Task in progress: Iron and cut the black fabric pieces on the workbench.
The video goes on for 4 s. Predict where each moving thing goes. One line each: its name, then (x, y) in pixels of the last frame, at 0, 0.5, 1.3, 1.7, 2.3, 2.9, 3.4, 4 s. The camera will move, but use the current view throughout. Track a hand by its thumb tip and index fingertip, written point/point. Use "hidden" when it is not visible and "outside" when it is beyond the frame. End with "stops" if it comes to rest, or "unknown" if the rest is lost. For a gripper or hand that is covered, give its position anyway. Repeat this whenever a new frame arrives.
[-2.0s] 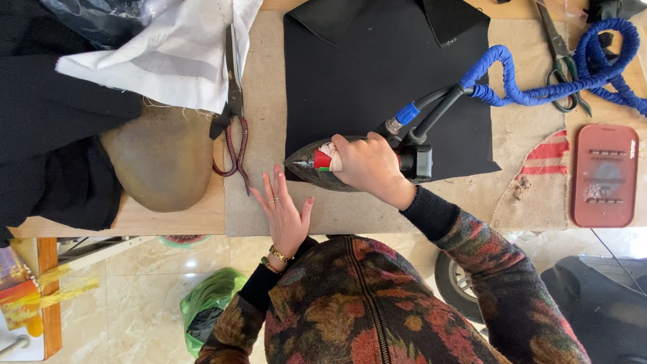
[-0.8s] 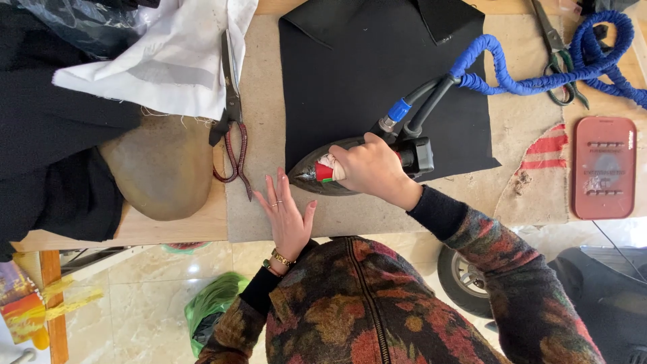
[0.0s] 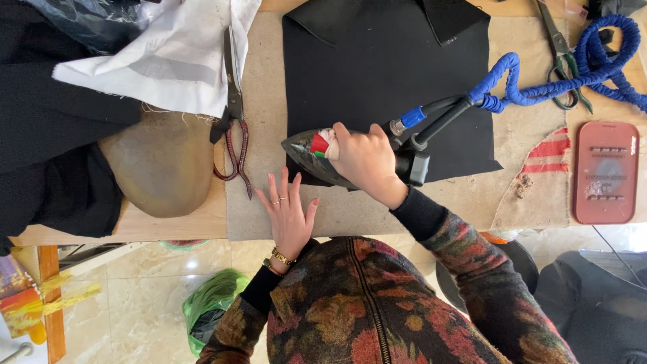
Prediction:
steam iron with blue hose: (352, 158) (349, 151) (382, 152) (419, 162) (416, 164) (403, 164) (395, 163) (393, 161)
left hand: (319, 198)/(298, 173) (323, 193)/(306, 169) (321, 189)/(309, 167) (323, 192)/(314, 166) (327, 189)/(317, 160) (320, 179)/(303, 151) (308, 175)/(289, 151) (307, 173)/(289, 151)
right hand: (338, 143)/(338, 133) (336, 144)/(333, 122) (367, 147)/(365, 135) (397, 161)/(413, 157) (401, 154)/(400, 152) (388, 159)/(382, 150) (378, 158)/(370, 143) (377, 156)/(366, 140)

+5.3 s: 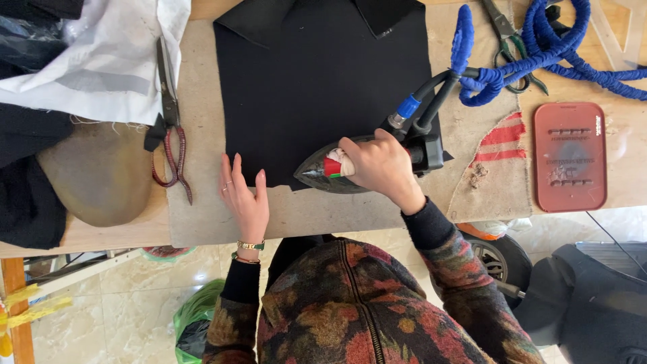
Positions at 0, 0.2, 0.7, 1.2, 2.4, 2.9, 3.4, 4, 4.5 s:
steam iron with blue hose: (366, 164) (374, 165) (392, 171) (407, 175) (406, 176) (404, 166) stops
black fabric panel: (323, 91) (323, 91) (323, 91) (323, 91) (369, 100) (365, 88) (357, 88) stops
left hand: (262, 172)/(237, 156) (254, 151)/(228, 137) (263, 87)/(242, 64) (273, 24)/(283, 14) (339, 128)/(338, 120) (340, 94)/(335, 97) (326, 93)/(320, 85) (325, 91)/(316, 89) (350, 103)/(346, 100)
right hand: (349, 157)/(346, 151) (357, 159)/(359, 157) (375, 168)/(383, 166) (390, 170)/(398, 171) (383, 180)/(399, 175) (375, 184)/(374, 131) (369, 81)/(380, 77) (383, 70)/(385, 69) (362, 102)/(365, 98)

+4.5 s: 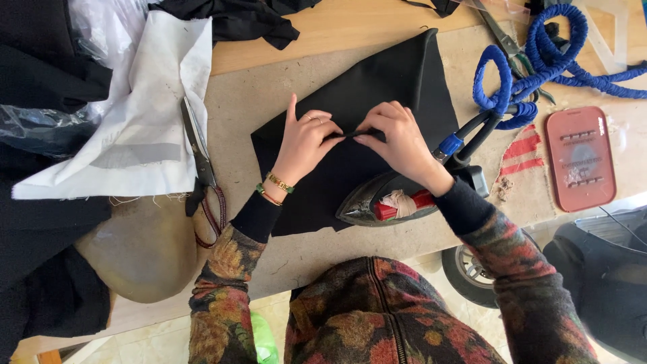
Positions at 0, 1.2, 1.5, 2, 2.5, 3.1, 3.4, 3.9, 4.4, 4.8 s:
steam iron with blue hose: (407, 197) (407, 210) (405, 205) (418, 153) (413, 156) (404, 147) (394, 149) (335, 167) (289, 176) (295, 181)
black fabric panel: (356, 140) (321, 111) stops
left hand: (344, 137)/(339, 135) (322, 198)/(311, 178) (329, 220)/(314, 199) (338, 225)/(319, 202) (349, 223)/(332, 196) (349, 225)/(334, 196) (363, 240)/(360, 214) (362, 245)/(359, 222) (358, 241)/(356, 222) (358, 238)/(351, 224)
right hand: (357, 138)/(360, 134) (391, 225)/(401, 216) (385, 212)/(389, 201) (395, 162)/(409, 153) (385, 160)/(400, 153) (381, 136)/(399, 133) (369, 151)/(388, 144) (306, 168)/(315, 161) (263, 172)/(267, 168) (262, 171)/(272, 170)

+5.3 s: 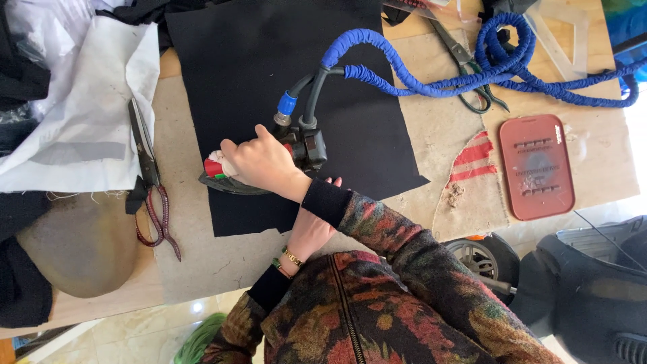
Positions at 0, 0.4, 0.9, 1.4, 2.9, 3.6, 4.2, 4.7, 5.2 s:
steam iron with blue hose: (261, 165) (264, 160) (266, 156) (271, 154) (248, 150) (248, 150) (279, 151) (277, 142) (245, 124)
left hand: (339, 217)/(341, 197) (350, 207)/(359, 184) (376, 193)/(383, 162) (378, 192)/(384, 162) (372, 203)/(364, 179) (338, 206)/(329, 188) (323, 225)/(317, 202) (322, 224)/(316, 204) (317, 227)/(312, 203)
right hand: (237, 163)/(235, 150) (238, 156)/(233, 143) (241, 156)/(237, 140) (238, 144)/(241, 140) (232, 149)/(223, 135) (231, 151)/(222, 135) (263, 149)/(262, 137) (258, 135)/(258, 124) (224, 118)/(219, 102)

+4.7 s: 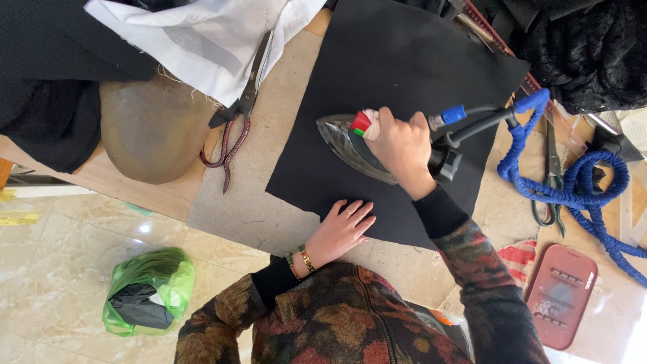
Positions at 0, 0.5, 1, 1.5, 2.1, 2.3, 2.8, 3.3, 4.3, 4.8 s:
steam iron with blue hose: (386, 148) (367, 113) (380, 111) (378, 112) (391, 122) (428, 134) (473, 153) (479, 149) (519, 248) (580, 297)
left hand: (365, 237)/(373, 218) (364, 238)/(374, 216) (365, 219)/(367, 185) (365, 219)/(367, 184) (366, 217)/(371, 186) (368, 217)/(370, 185) (373, 226)/(380, 197) (376, 233)/(389, 208) (376, 228)/(382, 203) (379, 229)/(385, 208)
right hand: (373, 131)/(383, 123) (350, 98)/(358, 83) (356, 71)/(364, 94) (357, 76)/(364, 89) (371, 108)/(372, 94) (410, 128)/(414, 109) (454, 136)/(467, 147) (454, 130)/(467, 138) (485, 224)/(495, 232) (567, 291)/(585, 282)

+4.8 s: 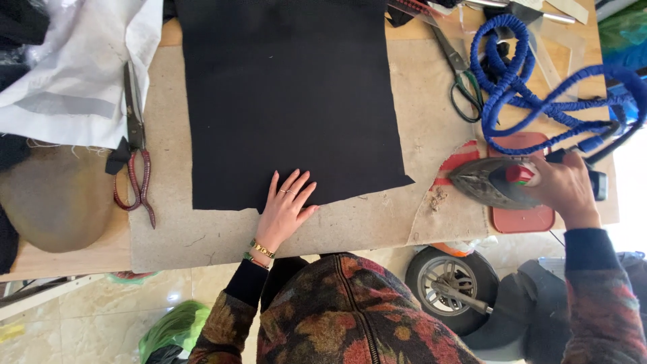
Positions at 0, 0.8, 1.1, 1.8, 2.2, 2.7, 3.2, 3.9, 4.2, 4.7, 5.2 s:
steam iron with blue hose: (526, 182) (538, 187) stops
black fabric panel: (290, 99) (290, 99) (290, 99) (298, 107) (297, 115) (310, 190) (310, 151) (311, 152) (308, 156) outside outside
left hand: (318, 205)/(315, 184) (257, 183)/(237, 171) (227, 186)/(197, 177) (227, 193)/(223, 189) (199, 196)/(187, 185) (191, 249)/(201, 236) (216, 130)/(214, 125) (229, 193)/(221, 192) (225, 183)/(228, 177) outside (199, 21)/(187, 15)
right hand: (522, 181)/(533, 165) (467, 186)/(476, 156) (420, 148)/(425, 135) (402, 160)/(403, 163) (441, 146)/(445, 120) (470, 215)/(472, 199) (410, 109)/(401, 115) (399, 169)/(404, 166) (416, 158)/(420, 167) outside (379, 17)/outside

